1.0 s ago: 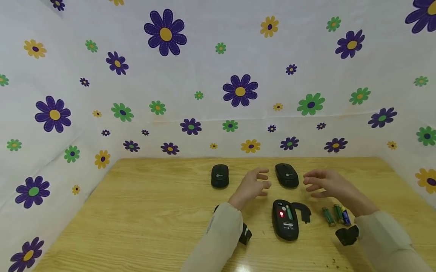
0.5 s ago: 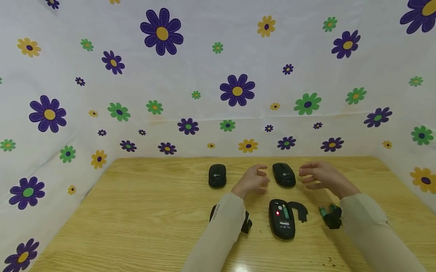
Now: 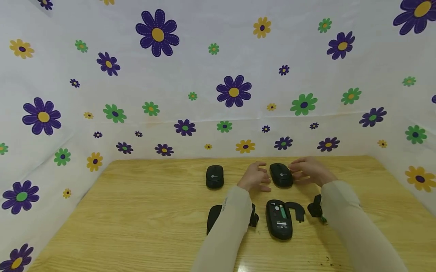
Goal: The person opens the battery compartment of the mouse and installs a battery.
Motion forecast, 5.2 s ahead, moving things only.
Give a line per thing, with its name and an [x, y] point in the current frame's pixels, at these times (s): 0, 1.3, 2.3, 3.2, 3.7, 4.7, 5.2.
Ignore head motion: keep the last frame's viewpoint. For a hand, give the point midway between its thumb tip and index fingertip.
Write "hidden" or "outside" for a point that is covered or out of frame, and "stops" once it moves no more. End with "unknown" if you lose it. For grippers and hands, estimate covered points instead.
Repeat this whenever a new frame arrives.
black wireless mouse: [281, 175] [279, 174] [275, 171] [271, 169] [268, 169] [262, 176] [261, 182]
left hand: [267, 168] [271, 167] [267, 165] [264, 164] [260, 163] [253, 168] [251, 174]
right hand: [290, 165] [284, 166] [280, 162] [276, 161] [273, 161] [268, 166] [268, 173]

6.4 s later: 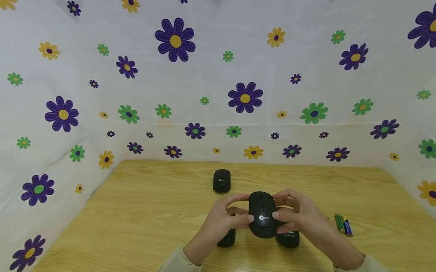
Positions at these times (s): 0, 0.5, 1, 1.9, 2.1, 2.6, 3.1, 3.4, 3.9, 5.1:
black wireless mouse: [263, 215] [262, 217] [263, 217] [263, 215] [263, 212] [263, 219] [261, 223] stops
left hand: [253, 203] [252, 206] [252, 207] [254, 210] [254, 210] [257, 210] [258, 212] stops
right hand: [271, 203] [269, 205] [269, 204] [267, 211] [265, 217] [265, 204] [263, 204] [262, 207] [262, 207] [264, 203]

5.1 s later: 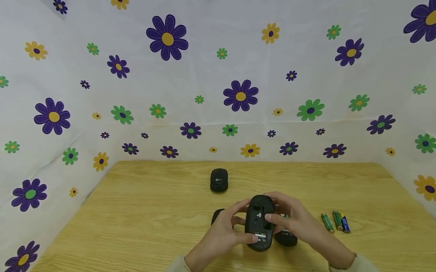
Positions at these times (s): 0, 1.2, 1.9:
black mouse battery cover: [264, 202] [279, 178] [293, 168]
right hand: [261, 203] [278, 176] [292, 166]

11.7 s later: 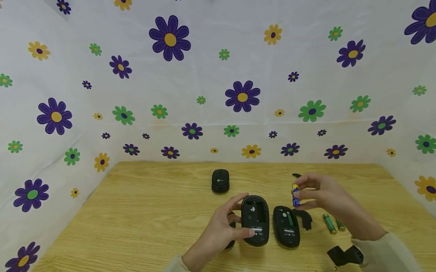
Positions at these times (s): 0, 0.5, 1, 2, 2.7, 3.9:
blue and yellow battery: [296, 196] [286, 197] [277, 199] [264, 203] [260, 209] [260, 214]
right hand: [292, 189] [282, 188] [275, 190] [262, 193] [258, 195] [254, 201]

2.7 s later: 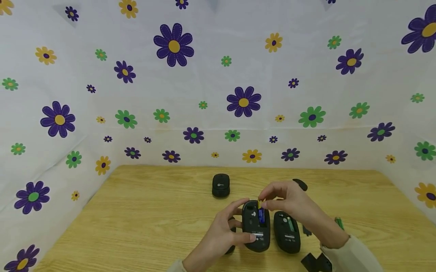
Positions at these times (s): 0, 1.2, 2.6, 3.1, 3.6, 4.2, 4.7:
black wireless mouse: [256, 226] [256, 226] [256, 227] [261, 220] [261, 208] [267, 197] [272, 187]
blue and yellow battery: [261, 212] [261, 218] [262, 219] [265, 213] [265, 200] [271, 189] [275, 180]
left hand: [252, 214] [251, 215] [253, 216] [257, 210] [257, 197] [259, 187] [264, 180]
right hand: [259, 199] [255, 204] [257, 210] [261, 204] [265, 194] [272, 184] [279, 178]

